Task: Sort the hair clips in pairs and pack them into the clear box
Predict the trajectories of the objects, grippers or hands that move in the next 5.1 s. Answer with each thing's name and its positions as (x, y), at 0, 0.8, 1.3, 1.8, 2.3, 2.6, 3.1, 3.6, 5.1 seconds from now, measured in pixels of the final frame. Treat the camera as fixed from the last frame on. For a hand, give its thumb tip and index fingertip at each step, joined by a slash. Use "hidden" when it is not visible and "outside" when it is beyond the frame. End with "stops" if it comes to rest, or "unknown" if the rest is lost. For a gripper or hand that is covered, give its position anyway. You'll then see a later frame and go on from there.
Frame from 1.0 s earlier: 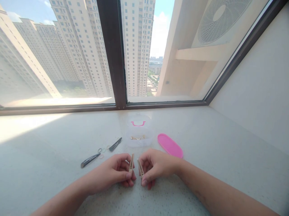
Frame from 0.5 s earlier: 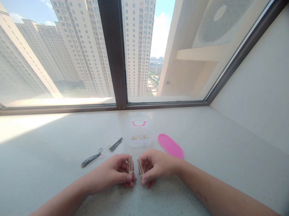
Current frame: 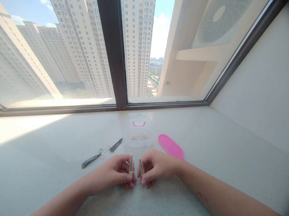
left hand: (135, 179)/(138, 174) (136, 180)/(138, 173) (136, 180)/(138, 174) (136, 178)/(135, 173) (137, 176)/(137, 171) (139, 175)/(137, 172) (139, 175)/(134, 173) (139, 176)/(136, 174) (140, 178)/(142, 173)
right hand: (143, 188)/(140, 180) (143, 188)/(140, 180) (143, 187)/(140, 180) (140, 182)/(142, 174) (138, 180)/(140, 176) (138, 178)/(138, 177) (139, 178)/(139, 178) (139, 179)/(139, 179) (136, 181)/(136, 178)

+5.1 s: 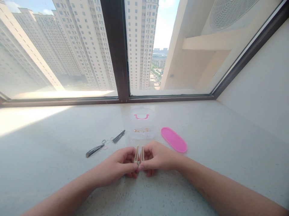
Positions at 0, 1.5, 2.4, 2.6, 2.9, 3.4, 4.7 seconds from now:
gold hair clip: (142, 154) (143, 154) (146, 154) (146, 155) (146, 155) (147, 157) (148, 149)
left hand: (142, 168)/(145, 164) (139, 161)/(141, 163) (139, 163)/(147, 161) (138, 161)/(147, 160) (138, 160)/(145, 161) (138, 164)/(138, 165) (138, 159)/(139, 162)
right hand: (138, 171)/(139, 168) (138, 173)/(145, 168) (138, 173)/(152, 169) (138, 174)/(152, 169) (138, 174)/(154, 169) (138, 161)/(150, 173) (142, 158)/(144, 164)

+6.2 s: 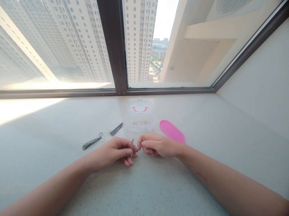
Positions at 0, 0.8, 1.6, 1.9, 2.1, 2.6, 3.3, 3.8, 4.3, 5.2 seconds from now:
gold hair clip: hidden (146, 140) (144, 145) (144, 146) (145, 149) (146, 147) (143, 148) (140, 147) (139, 151) (135, 149)
right hand: (142, 146)/(141, 150) (145, 148)/(141, 156) (150, 157)/(149, 158) (144, 161)/(137, 161) (142, 163)/(135, 161) (144, 161)/(141, 157) (143, 160)/(139, 155) (142, 160)/(136, 156) (143, 163)/(135, 162) (140, 154)/(143, 158)

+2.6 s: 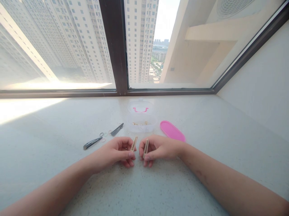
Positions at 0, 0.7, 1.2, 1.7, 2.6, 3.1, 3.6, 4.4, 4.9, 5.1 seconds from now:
gold hair clip: (146, 148) (143, 148) (141, 147) (140, 151) (136, 149) (135, 148) (139, 150) (143, 144) stops
left hand: (138, 155)/(134, 155) (138, 156)/(136, 155) (138, 156)/(138, 154) (138, 153)/(138, 155) (138, 154)/(138, 157) (138, 152)/(137, 156) (138, 151)/(135, 154) (138, 155)/(139, 153) (139, 156)/(140, 152) (138, 158)/(137, 151)
right hand: (144, 162)/(142, 158) (144, 161)/(139, 155) (142, 161)/(137, 157) (143, 164)/(135, 162) (140, 155)/(143, 158) (140, 151)/(142, 155) (143, 156)/(144, 159) (149, 156)/(141, 150) (142, 155)/(137, 149) (142, 155)/(137, 148)

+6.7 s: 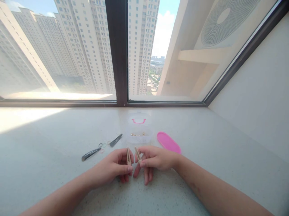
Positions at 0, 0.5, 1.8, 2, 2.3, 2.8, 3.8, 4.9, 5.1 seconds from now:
gold hair clip: (138, 155) (138, 158) (137, 154) (137, 155) (139, 154) (137, 162) (145, 166) (137, 157) (138, 158)
left hand: (136, 170)/(134, 165) (134, 173)/(135, 167) (136, 170)/(136, 161) (136, 172)/(137, 164) (137, 174)/(137, 168) (137, 175)/(138, 170) (137, 173)/(135, 171) (137, 164)/(133, 166) (136, 161)/(131, 165)
right hand: (139, 166)/(136, 164) (139, 168)/(136, 166) (139, 163)/(136, 164) (139, 162)/(135, 163) (140, 166)/(136, 164) (143, 174)/(139, 170) (143, 176)/(134, 173) (141, 173)/(139, 171) (140, 170)/(138, 171)

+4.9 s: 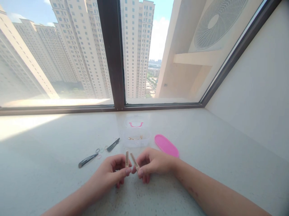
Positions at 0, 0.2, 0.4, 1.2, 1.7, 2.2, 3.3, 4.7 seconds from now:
gold hair clip: (127, 160) (128, 158) (125, 156) (127, 155) (127, 152) (128, 153) (128, 156) (129, 159)
gold hair clip: (135, 162) (136, 163) (134, 156) (140, 160) (137, 156) (138, 155) (136, 156) (136, 160)
left hand: (135, 169)/(131, 172) (134, 167)/(129, 171) (132, 164)/(130, 165) (133, 164)/(128, 172) (132, 161)/(129, 168) (133, 163)/(130, 169) (134, 167)/(126, 171) (135, 171)/(124, 171)
right hand: (139, 179)/(137, 177) (137, 176)/(136, 177) (138, 172)/(133, 172) (139, 174)/(131, 170) (138, 171)/(135, 171) (138, 169)/(136, 169) (135, 172)/(138, 171) (135, 179)/(141, 171)

